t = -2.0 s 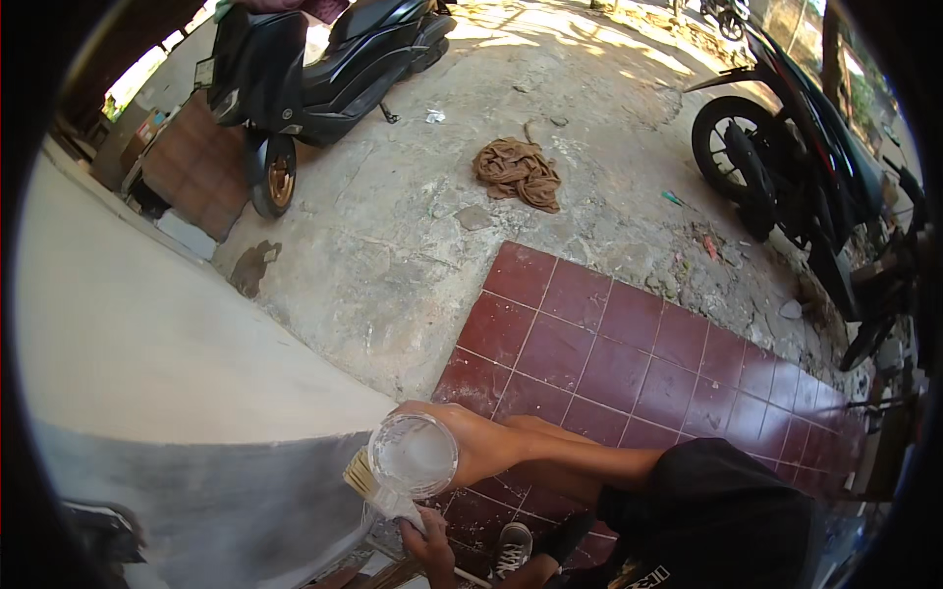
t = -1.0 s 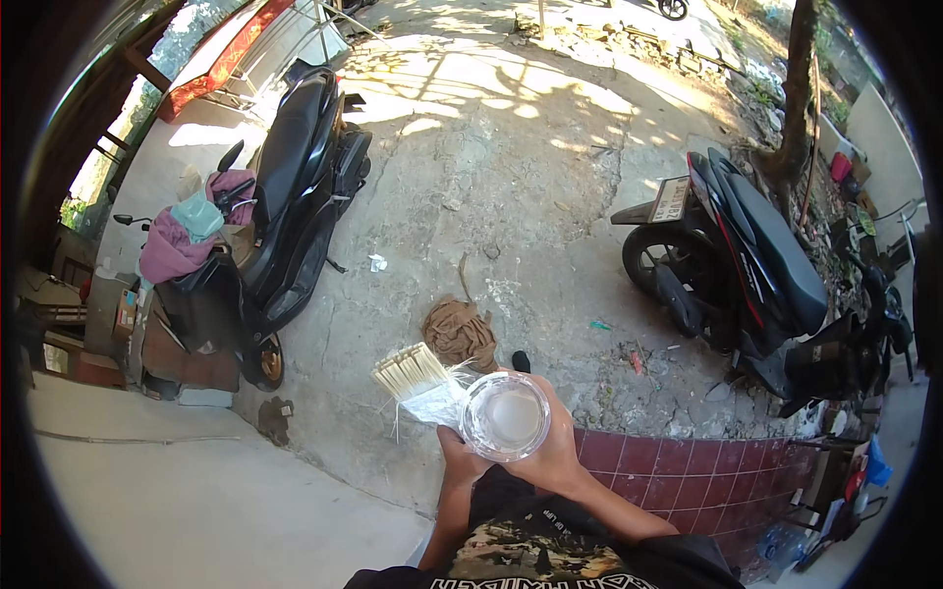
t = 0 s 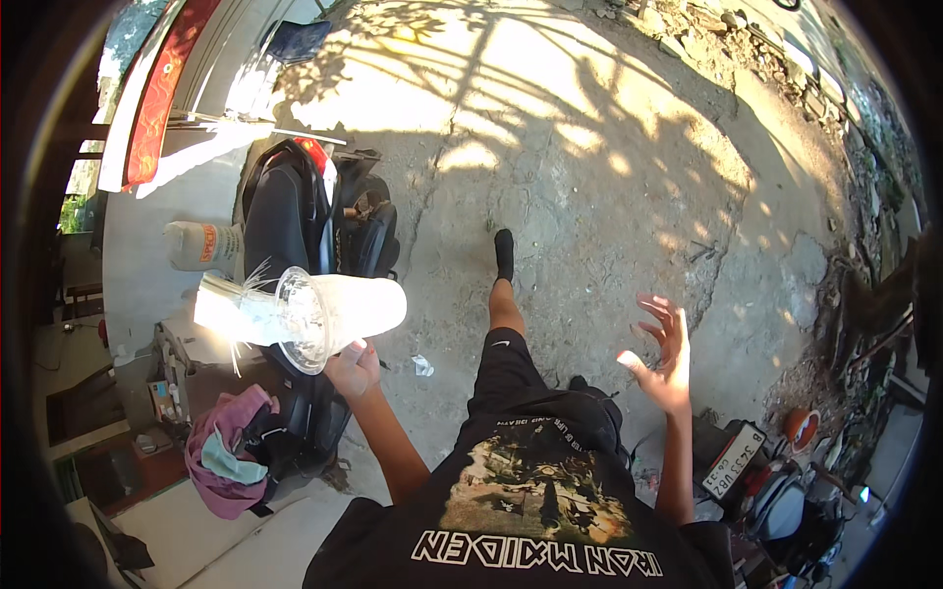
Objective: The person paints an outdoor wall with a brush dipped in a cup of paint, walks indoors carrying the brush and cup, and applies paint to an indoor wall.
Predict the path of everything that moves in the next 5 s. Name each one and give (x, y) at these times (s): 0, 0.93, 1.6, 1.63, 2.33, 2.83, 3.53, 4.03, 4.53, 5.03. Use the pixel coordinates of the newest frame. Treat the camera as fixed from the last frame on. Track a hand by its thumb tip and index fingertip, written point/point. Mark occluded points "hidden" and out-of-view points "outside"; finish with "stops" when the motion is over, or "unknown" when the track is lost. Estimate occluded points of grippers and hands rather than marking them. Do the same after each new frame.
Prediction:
wide paintbrush with paint-stained handle: (253, 315) outside outside outside outside outside hidden outside outside outside
clear plastic paint cup: (339, 314) outside outside outside outside outside hidden outside outside outside
left hand: (359, 350)/(309, 305) outside outside outside outside outside unknown
right hand: (622, 357)/(660, 301) outside outside outside outside outside outside outside outside outside

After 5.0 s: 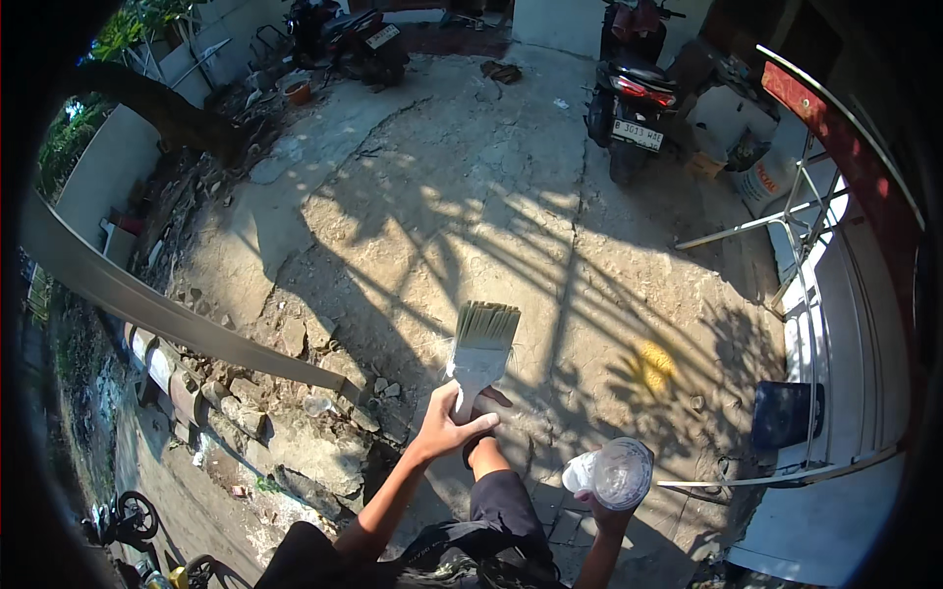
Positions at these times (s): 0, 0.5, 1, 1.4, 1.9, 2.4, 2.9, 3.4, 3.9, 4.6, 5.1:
wide paintbrush with paint-stained handle: (477, 362) (360, 173) (395, 52) (374, 56) (431, 14) outside outside outside outside outside hidden
clear plastic paint cup: (611, 473) (553, 143) (556, 93) (515, 18) (495, 3) outside outside outside outside outside outside
left hand: (491, 416)/(479, 397) (351, 183)/(359, 196) (388, 50)/(402, 61) (370, 56)/(378, 60) (426, 16)/(435, 18) outside outside outside outside outside outside
right hand: (568, 492)/(614, 450) (511, 162)/(561, 131) (537, 97)/(567, 88) (500, 26)/(517, 16) (482, 6)/(499, 3) outside outside outside outside outside outside

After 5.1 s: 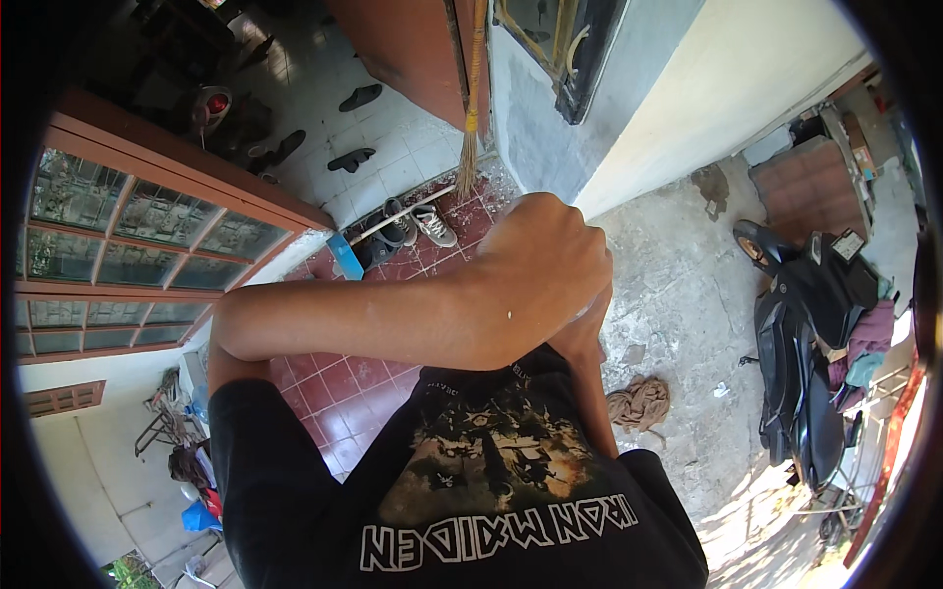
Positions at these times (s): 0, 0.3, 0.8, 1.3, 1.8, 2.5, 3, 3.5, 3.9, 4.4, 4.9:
wide paintbrush with paint-stained handle: hidden hidden hidden (435, 187) (399, 174) (385, 152) (391, 165) (424, 175) (514, 103) (570, 54) (558, 62)
clear plastic paint cup: (585, 306) (575, 296) (559, 277) (515, 216) (484, 210) (464, 208) (465, 207) (492, 213) (573, 151) (634, 105) (621, 110)
left hand: (540, 278)/(545, 279) (545, 281)/(547, 279) (499, 250)/(498, 250) (399, 196)/(390, 169) (365, 189)/(359, 166) (346, 169)/(349, 143) (353, 172)/(360, 146) (396, 178)/(397, 156) (477, 108)/(471, 90) (525, 53)/(517, 35) (511, 54)/(507, 38)
right hand: (514, 287)/(568, 239) (513, 294)/(566, 246) (488, 272)/(551, 223) (471, 218)/(530, 184) (443, 210)/(504, 177) (420, 208)/(489, 183) (422, 212)/(488, 184) (457, 215)/(509, 195) (513, 147)/(582, 132) (559, 99)/(649, 87) (538, 103)/(636, 90)

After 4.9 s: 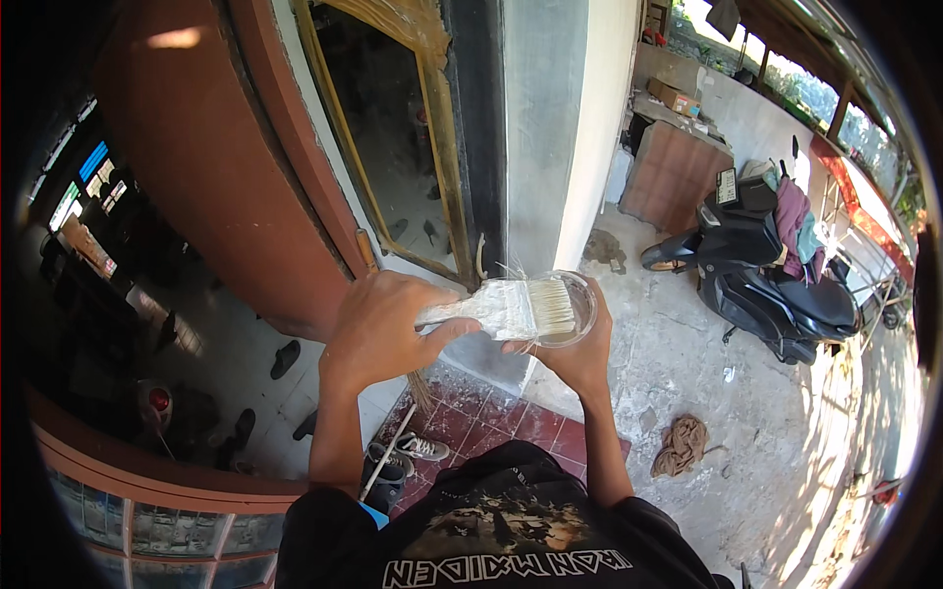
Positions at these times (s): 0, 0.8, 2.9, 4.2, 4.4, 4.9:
clear plastic paint cup: (560, 309) (568, 312) (550, 346) (556, 359) (560, 358) (543, 356)
right hand: (504, 346)/(557, 282) (515, 346)/(568, 287) (511, 360)/(554, 319) (521, 366)/(563, 336) (525, 367)/(565, 336) (507, 367)/(549, 333)

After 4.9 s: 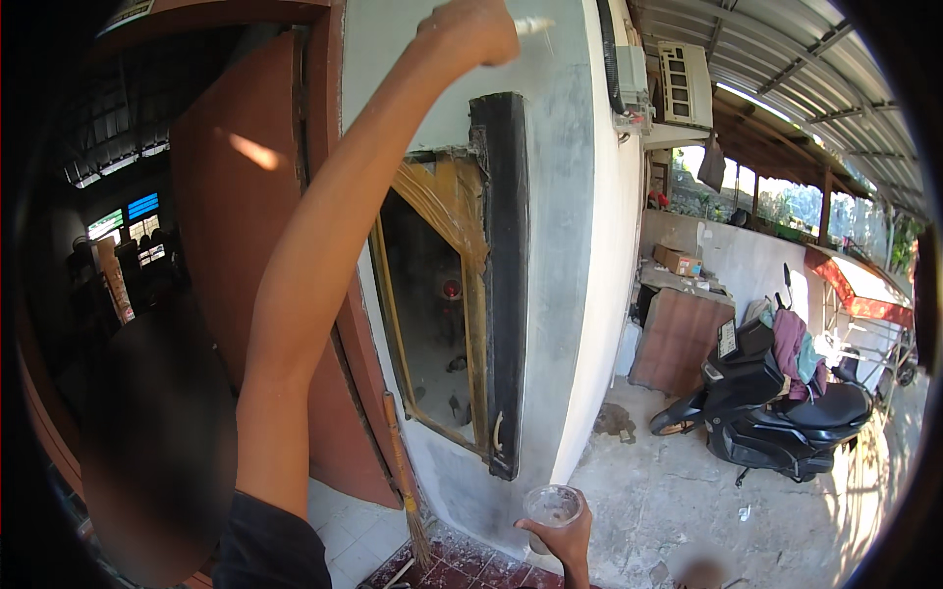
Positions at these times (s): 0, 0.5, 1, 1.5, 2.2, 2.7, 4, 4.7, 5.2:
wide paintbrush with paint-stained handle: (526, 27) (531, 42) outside (487, 51) (483, 8) (459, 29) (478, 61) (464, 32) (447, 46)
clear plastic paint cup: (551, 514) (568, 510) (561, 517) (583, 516) (562, 540) (557, 520) outside outside outside
left hand: (496, 46)/(494, 48) (503, 53)/(502, 46) outside/(469, 3) (483, 64)/(487, 64) (459, 19)/(446, 15) (428, 41)/(416, 38) (462, 81)/(464, 71) (451, 52)/(454, 41) (420, 66)/(426, 56)
right hand: (518, 523)/(557, 496) (536, 509)/(573, 492) (534, 517)/(571, 502) (553, 511)/(589, 498) (536, 532)/(577, 523) (527, 516)/(564, 505) outside outside outside

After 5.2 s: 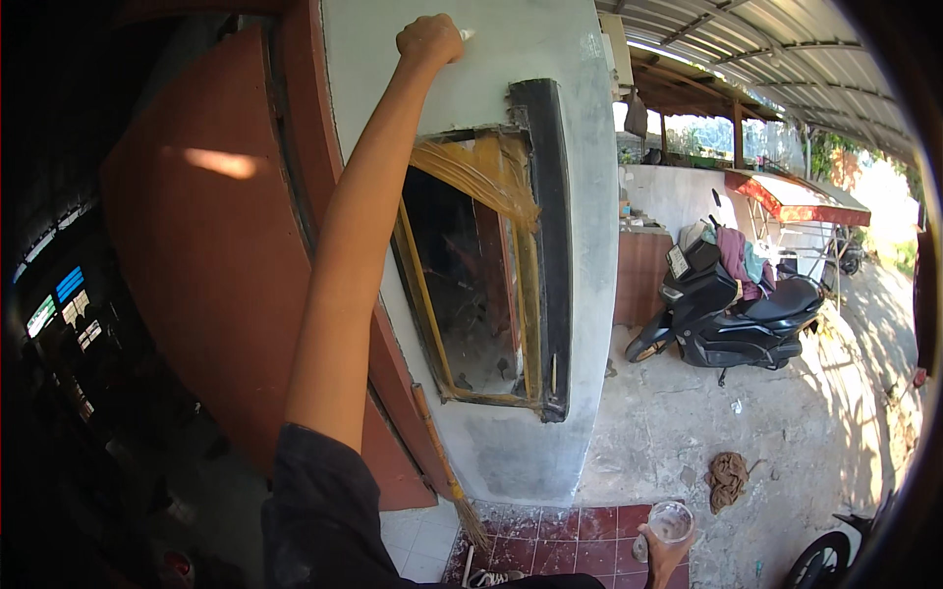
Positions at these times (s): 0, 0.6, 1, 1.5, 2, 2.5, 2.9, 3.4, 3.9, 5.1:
wide paintbrush with paint-stained handle: (466, 35) (477, 53) (450, 33) (533, 32) (535, 69) (572, 147) (576, 361) (534, 533) (455, 563) (321, 524)
clear plastic paint cup: (667, 526) (665, 542) (647, 527) (695, 516) (719, 469) (724, 489) (725, 495) (715, 504) (619, 485) (330, 498)
left hand: (441, 53)/(441, 44) (460, 73)/(461, 64) (444, 54)/(435, 53) (535, 41)/(543, 41) (534, 50)/(548, 60) (566, 167)/(573, 181) (574, 379)/(581, 393) (532, 538)/(536, 552) (456, 576)/(459, 585) (351, 512)/(332, 516)
right hand: (641, 529)/(681, 510) (640, 542)/(664, 530) (620, 532)/(657, 512) (676, 514)/(699, 498) (700, 479)/(722, 452) (704, 500)/(731, 471) (706, 508)/(729, 480) (696, 515)/(721, 485) (598, 508)/(617, 468) (337, 520)/(321, 496)

